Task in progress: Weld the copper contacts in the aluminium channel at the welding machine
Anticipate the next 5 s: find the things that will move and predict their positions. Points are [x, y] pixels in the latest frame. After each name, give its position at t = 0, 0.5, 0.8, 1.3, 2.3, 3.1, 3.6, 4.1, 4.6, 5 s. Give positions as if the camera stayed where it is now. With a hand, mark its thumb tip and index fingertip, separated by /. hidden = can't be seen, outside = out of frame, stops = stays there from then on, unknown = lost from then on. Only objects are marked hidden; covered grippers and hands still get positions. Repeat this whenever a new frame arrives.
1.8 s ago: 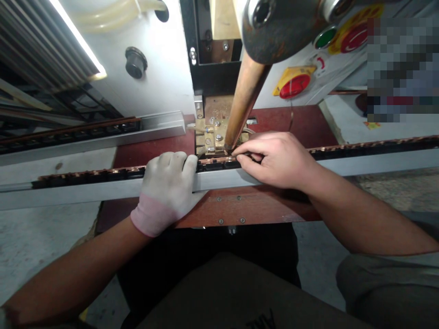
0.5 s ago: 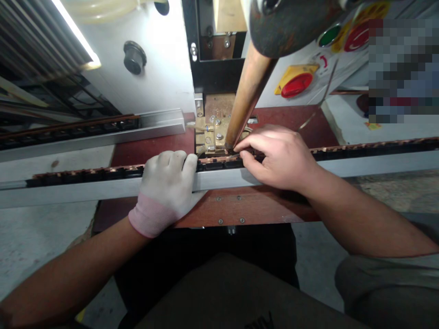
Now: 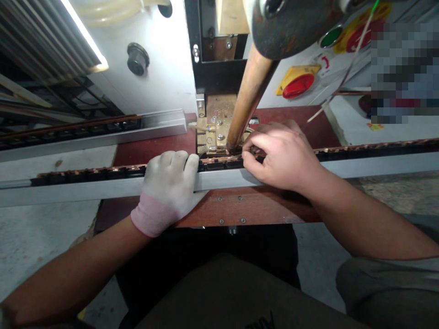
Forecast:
thin brazing rod: [321, 110] [298, 109] [298, 122] [311, 104] [314, 103] [321, 101] [320, 105] [311, 104] [307, 105] [300, 106]
left hand: [210, 183]/[193, 167] [208, 184]/[191, 166] [204, 181]/[183, 167] [207, 181]/[186, 163] [184, 182]/[169, 167] [199, 181]/[182, 170] [199, 181]/[183, 170] [199, 182]/[183, 170] [201, 182]/[183, 169] [202, 179]/[184, 170]
right hand: [243, 152]/[242, 155] [243, 153]/[242, 159] [240, 150]/[242, 157] [242, 144]/[241, 152] [247, 144]/[248, 148] [247, 147]/[248, 154] [246, 149]/[248, 155] [243, 154]/[245, 160] [242, 154]/[234, 155] [242, 156]/[228, 156]

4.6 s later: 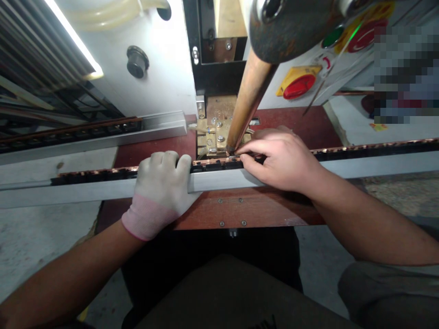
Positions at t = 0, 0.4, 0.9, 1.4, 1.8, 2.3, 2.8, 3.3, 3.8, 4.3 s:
aluminium channel with copper contact strip: [224, 176] [223, 176] [223, 177] [224, 176] [224, 177] [224, 177] [225, 175] [226, 169] stops
thin brazing rod: [309, 107] [302, 107] [306, 110] [304, 109] [294, 109] [297, 108] [313, 107] stops
right hand: [242, 156]/[234, 157] [242, 158]/[228, 158] [242, 158]/[229, 158] [243, 157]/[226, 158] [243, 157]/[226, 159] [243, 156]/[225, 160] [241, 154]/[241, 158] [244, 146]/[247, 156] stops

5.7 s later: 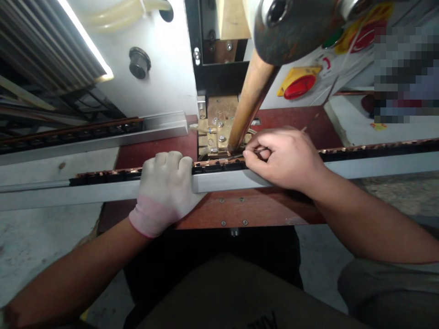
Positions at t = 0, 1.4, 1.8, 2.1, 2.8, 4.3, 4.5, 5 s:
thin brazing rod: [313, 119] [307, 115] [313, 119] [313, 115] [315, 118] [313, 112] [313, 113] [305, 110]
right hand: [246, 149]/[245, 156] [246, 154]/[247, 160] [245, 152]/[247, 160] [243, 157]/[244, 165] [243, 157]/[231, 157] [244, 158]/[229, 160] [245, 158]/[229, 161] [244, 154]/[239, 154]

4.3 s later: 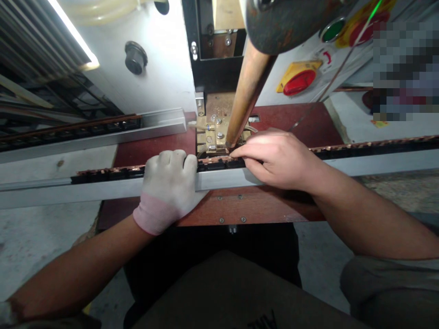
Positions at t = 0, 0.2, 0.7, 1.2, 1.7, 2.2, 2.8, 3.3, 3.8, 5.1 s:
thin brazing rod: [312, 108] [312, 108] [304, 106] [306, 106] [310, 109] [318, 105] [315, 111] [312, 113] [304, 113] [298, 110]
left hand: [208, 180]/[190, 172] [208, 180]/[190, 171] [205, 183]/[187, 168] [207, 181]/[187, 164] [192, 181]/[175, 166] [195, 180]/[176, 166] [206, 182]/[187, 170] stops
right hand: [243, 155]/[228, 158] [244, 155]/[228, 158] [243, 151]/[238, 152] [243, 142]/[242, 146] [245, 143]/[241, 147] [249, 141]/[250, 145] [243, 149]/[244, 154] [243, 149]/[242, 154] [244, 149]/[242, 154] [239, 156]/[224, 155]

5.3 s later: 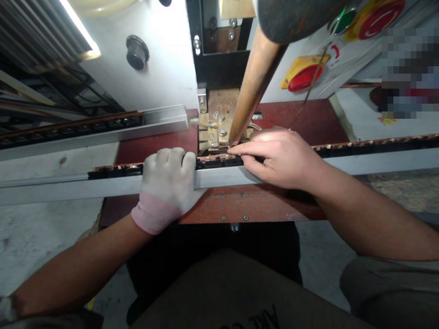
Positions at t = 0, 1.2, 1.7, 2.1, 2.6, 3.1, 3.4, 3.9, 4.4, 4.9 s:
aluminium channel with copper contact strip: [230, 172] [232, 167] [233, 163] [231, 164] [232, 168] stops
thin brazing rod: [303, 107] [318, 108] [318, 106] [321, 108] [337, 101] [325, 107] [324, 106] [327, 108] stops
left hand: [207, 180]/[189, 169] [210, 177]/[188, 163] [198, 177]/[184, 160] [190, 179]/[171, 164] [202, 179]/[180, 168] [205, 178]/[184, 170] stops
right hand: [241, 154]/[225, 152] [244, 145]/[247, 154] [246, 140]/[249, 151] [248, 142]/[243, 145] [255, 137]/[251, 137] [251, 145]/[250, 152] stops

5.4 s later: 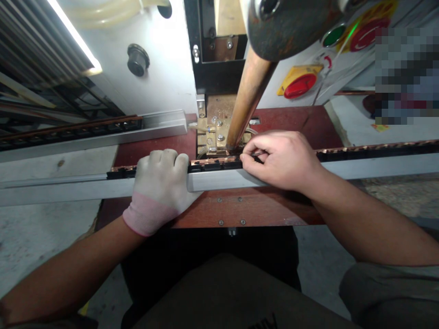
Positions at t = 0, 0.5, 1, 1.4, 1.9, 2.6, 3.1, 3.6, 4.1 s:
thin brazing rod: [309, 115] [313, 116] [308, 112] [306, 112] [319, 118] [310, 111] [310, 117] [316, 111] [325, 105]
left hand: [205, 182]/[183, 173] [204, 182]/[184, 173] [203, 181]/[183, 172] [201, 182]/[183, 173] [201, 181]/[183, 172] [208, 182]/[185, 166] [193, 183]/[178, 166] [191, 182]/[174, 168] [203, 183]/[182, 171]
right hand: [244, 155]/[243, 161] [244, 157]/[238, 158] [241, 158]/[226, 156] [240, 158]/[224, 158] [242, 156]/[233, 155] [242, 148]/[246, 158] [243, 145]/[243, 153] [245, 147]/[244, 152] [249, 145]/[247, 153]

